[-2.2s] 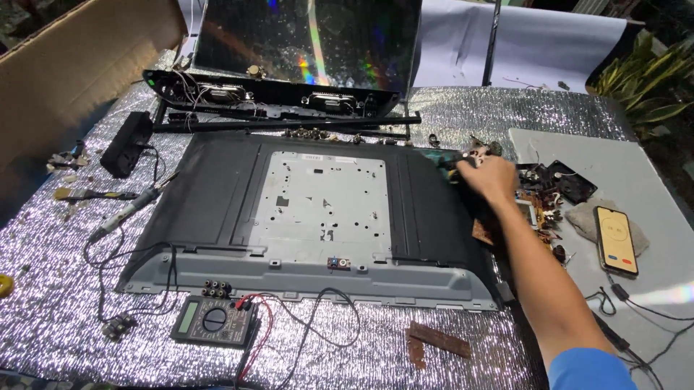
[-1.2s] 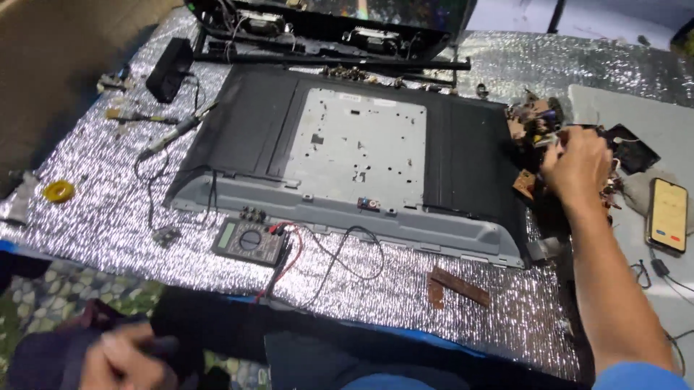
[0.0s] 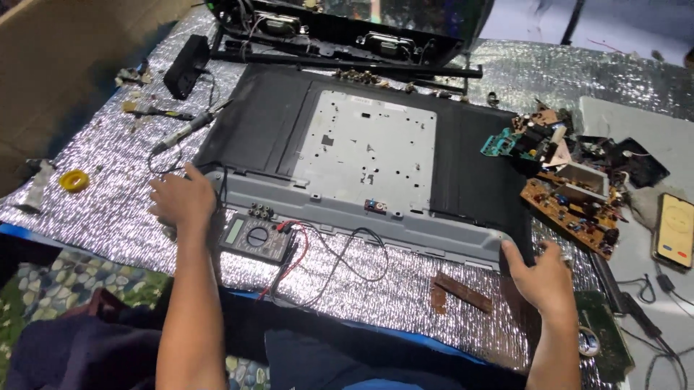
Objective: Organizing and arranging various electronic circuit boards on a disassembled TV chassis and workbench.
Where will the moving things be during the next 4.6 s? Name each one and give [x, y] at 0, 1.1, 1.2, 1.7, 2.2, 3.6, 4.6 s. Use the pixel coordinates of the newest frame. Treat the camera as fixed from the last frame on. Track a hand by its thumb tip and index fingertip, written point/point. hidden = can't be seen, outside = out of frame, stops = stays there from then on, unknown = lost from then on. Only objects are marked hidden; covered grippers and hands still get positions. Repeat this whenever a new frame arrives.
black and grey TV chassis panel: [361, 160] [384, 97] [387, 89] [412, 47] [405, 44] [380, 96] [384, 117]
white reflector sheet: hidden [443, 196] [443, 196] [443, 196] [443, 196] [522, 192] hidden
left hand: [186, 163]/[170, 181] [114, 53]/[122, 78] [108, 31]/[118, 56] outside [195, 48]/outside [239, 55]/[232, 77] [239, 108]/[243, 103]
right hand: [507, 243]/[545, 242] [630, 156]/[610, 156] [642, 139]/[625, 135] [688, 61]/[672, 65] [683, 61]/[681, 75] [587, 198]/[596, 207] [622, 194]/[627, 190]

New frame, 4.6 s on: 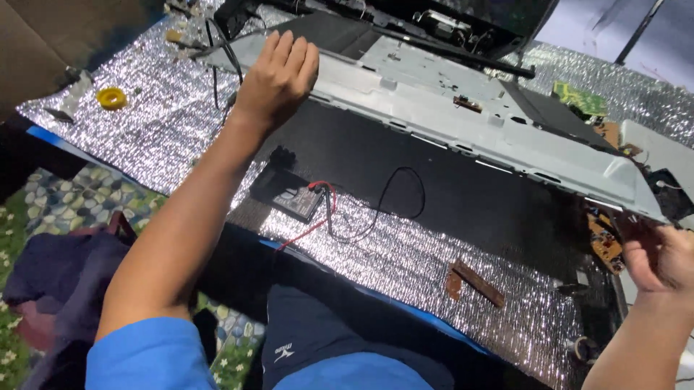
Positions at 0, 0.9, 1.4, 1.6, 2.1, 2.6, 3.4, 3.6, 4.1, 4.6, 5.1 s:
black and grey TV chassis panel: [434, 97] [416, 116] [409, 128] [405, 129] [383, 130] [391, 119] [391, 124] stops
square green and brown circuit board: [607, 135] [607, 135] [607, 135] [607, 135] [607, 135] [607, 135] [607, 135] [607, 135] [607, 135] [607, 135] [560, 134]
digital multimeter with leads: [287, 193] [275, 204] [285, 185] stops
left hand: [305, 53]/[308, 49] [300, 89]/[306, 76] [294, 122]/[303, 105] [290, 130]/[302, 108] [275, 144]/[286, 106] [277, 137]/[291, 104] [245, 108]/[240, 102] [251, 97]/[244, 98] [249, 99]/[240, 102] [290, 94]/[265, 80] [303, 104]/[274, 90]
right hand: [652, 222]/[658, 219] [302, 239]/[306, 206] [337, 246]/[337, 214] [384, 226]/[387, 197] [432, 212]/[429, 201] [480, 208]/[500, 185] [505, 200]/[528, 181] [511, 207]/[520, 184] [511, 218]/[516, 196] [559, 164]/[582, 149] [552, 148]/[562, 147]

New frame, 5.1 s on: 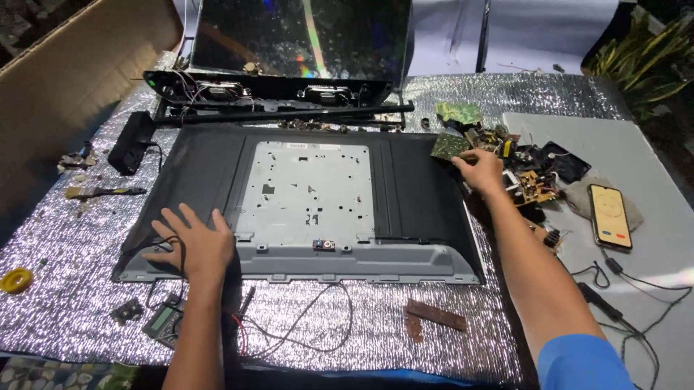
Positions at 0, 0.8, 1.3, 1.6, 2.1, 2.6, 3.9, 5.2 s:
circuit board with aluminium heatsink: [527, 187] [527, 187] [527, 187] [527, 187] [527, 187] [527, 187] [527, 187] [537, 164]
square green and brown circuit board: [450, 148] [488, 141] [480, 171] [469, 165] [472, 171] stops
right hand: [454, 158]/[462, 154] [503, 154]/[510, 137] [484, 184]/[477, 165] [466, 187]/[466, 171] [426, 199]/[446, 183] [427, 197]/[456, 184] [460, 208]/[470, 200] [555, 173]/[569, 166]

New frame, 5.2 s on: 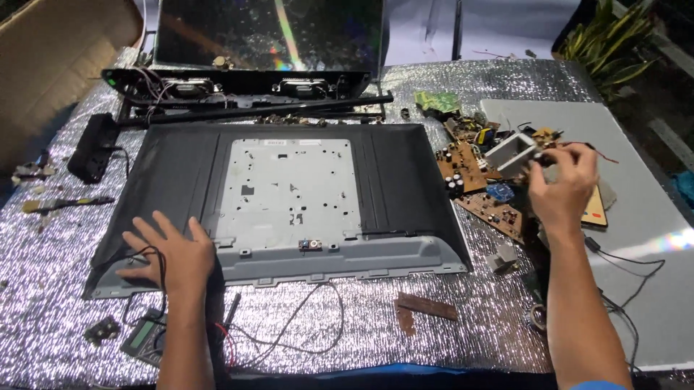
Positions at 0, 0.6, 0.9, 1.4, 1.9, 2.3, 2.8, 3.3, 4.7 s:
circuit board with aluminium heatsink: [518, 154] [410, 172] [374, 171] [378, 169] [464, 181] [429, 158] [385, 135] [390, 138] [391, 150]
right hand: [535, 162]/[548, 154] [431, 178]/[437, 165] [391, 173]/[396, 162] [402, 172]/[407, 163] [493, 182]/[498, 171] [452, 163]/[450, 151] [403, 141]/[403, 128] [414, 143]/[410, 130] [418, 151]/[414, 140]

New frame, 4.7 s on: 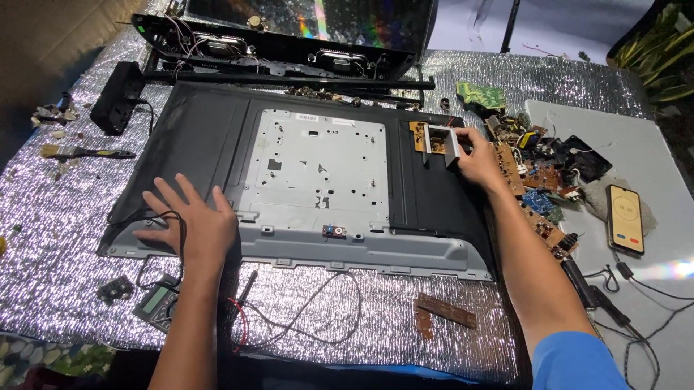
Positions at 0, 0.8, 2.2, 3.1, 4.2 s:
circuit board with aluminium heatsink: [436, 143] [433, 142] [442, 145] [377, 127] [366, 126]
right hand: [456, 147]/[454, 134] [444, 119]/[449, 114] [453, 162]/[445, 122] [361, 125]/[407, 105] [374, 148]/[375, 126]

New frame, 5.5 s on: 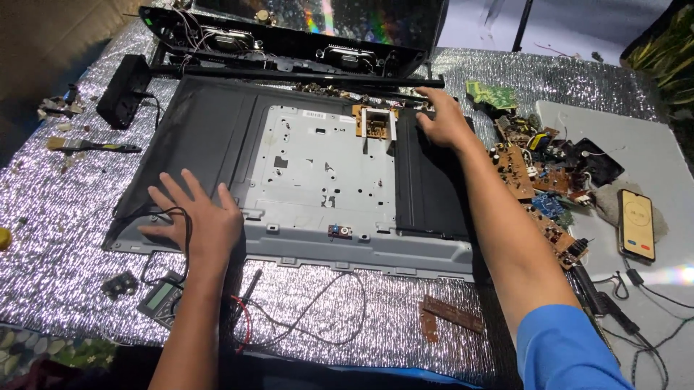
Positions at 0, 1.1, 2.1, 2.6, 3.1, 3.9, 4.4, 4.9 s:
right hand: [419, 117]/[418, 89] [417, 109]/[413, 97] [349, 123]/[347, 122] [353, 123]/[353, 120] [345, 124]/[343, 123] [378, 133]/[379, 105] [387, 116]/[383, 109] [383, 110]/[382, 107]

